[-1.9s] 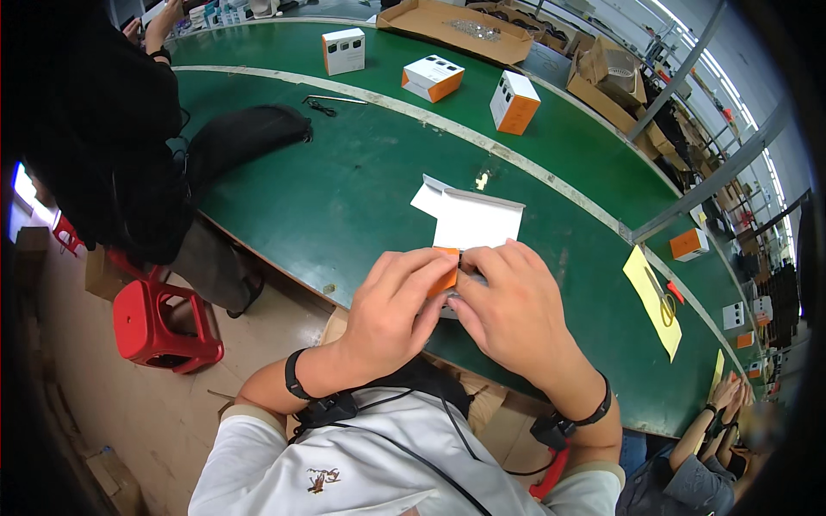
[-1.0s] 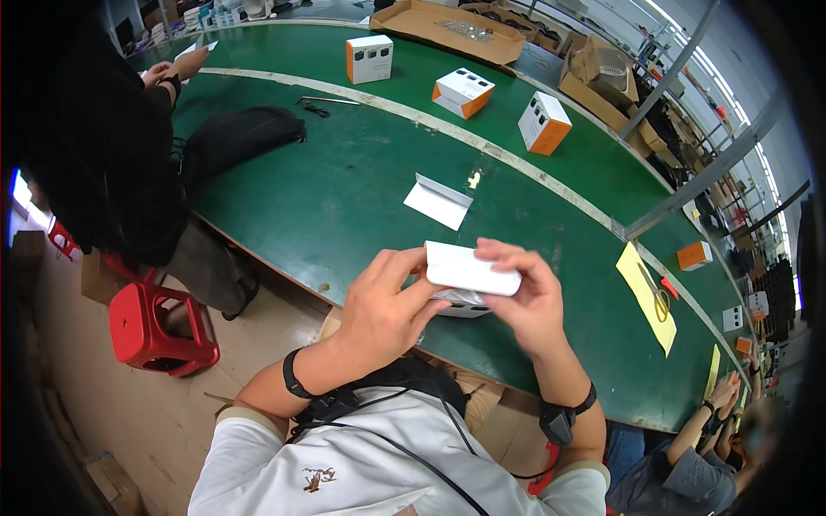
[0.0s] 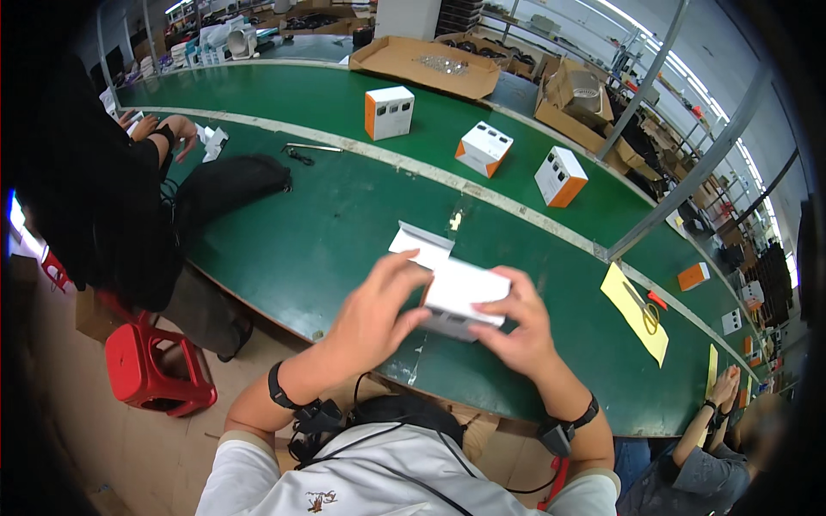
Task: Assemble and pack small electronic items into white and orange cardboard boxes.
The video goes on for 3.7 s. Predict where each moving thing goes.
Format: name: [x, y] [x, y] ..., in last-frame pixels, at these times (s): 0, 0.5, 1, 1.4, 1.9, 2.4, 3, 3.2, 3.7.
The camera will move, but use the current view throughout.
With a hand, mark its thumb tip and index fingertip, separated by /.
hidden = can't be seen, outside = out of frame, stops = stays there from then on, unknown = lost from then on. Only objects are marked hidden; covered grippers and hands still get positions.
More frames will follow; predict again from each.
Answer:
white and orange cardboard box: [465, 299] [545, 162] [604, 214] stops
white and orange cardboard box: [484, 148] [484, 148] [508, 154] [497, 143] [564, 185] stops
folded white cardboard insert: [421, 245] [421, 245] [432, 242] [423, 237] [334, 176] [331, 120] hidden hidden hidden
left hand: [425, 321]/[434, 291] [439, 232]/[439, 211] [431, 236]/[433, 225] [413, 224]/[417, 223] [381, 189]/[383, 181] [419, 215]/[421, 210] [437, 222]/[441, 219] [441, 237]/[445, 233] [440, 257]/[445, 250]
right hand: [475, 328]/[476, 304] [547, 170]/[561, 159] [508, 154]/[541, 144] [503, 158]/[535, 123] [531, 170]/[533, 149] [551, 290]/[553, 285] [491, 295]/[480, 239] [487, 308]/[477, 241] [478, 308]/[473, 245]

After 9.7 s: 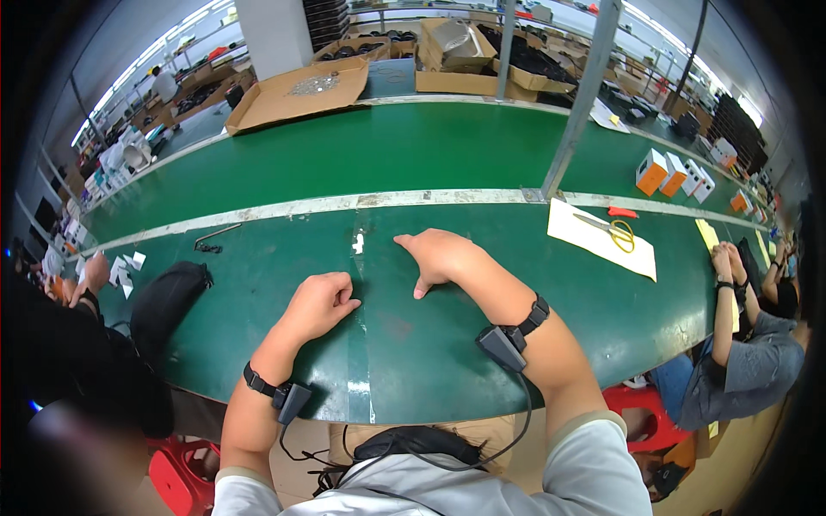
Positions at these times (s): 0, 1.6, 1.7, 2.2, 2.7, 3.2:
yellow sticker sheet: [601, 239] [521, 279] [518, 281] [446, 296] [421, 292] [418, 286]
left hand: [355, 305]/[336, 299] [355, 300]/[336, 293] [356, 300]/[338, 294] [374, 288]/[353, 240] [368, 280]/[364, 249] [350, 272]/[348, 246]
right hand: [419, 294]/[400, 236] [521, 273]/[522, 248] [534, 282]/[549, 245] [465, 298]/[468, 272] [467, 261]/[467, 256] [495, 256]/[496, 256]

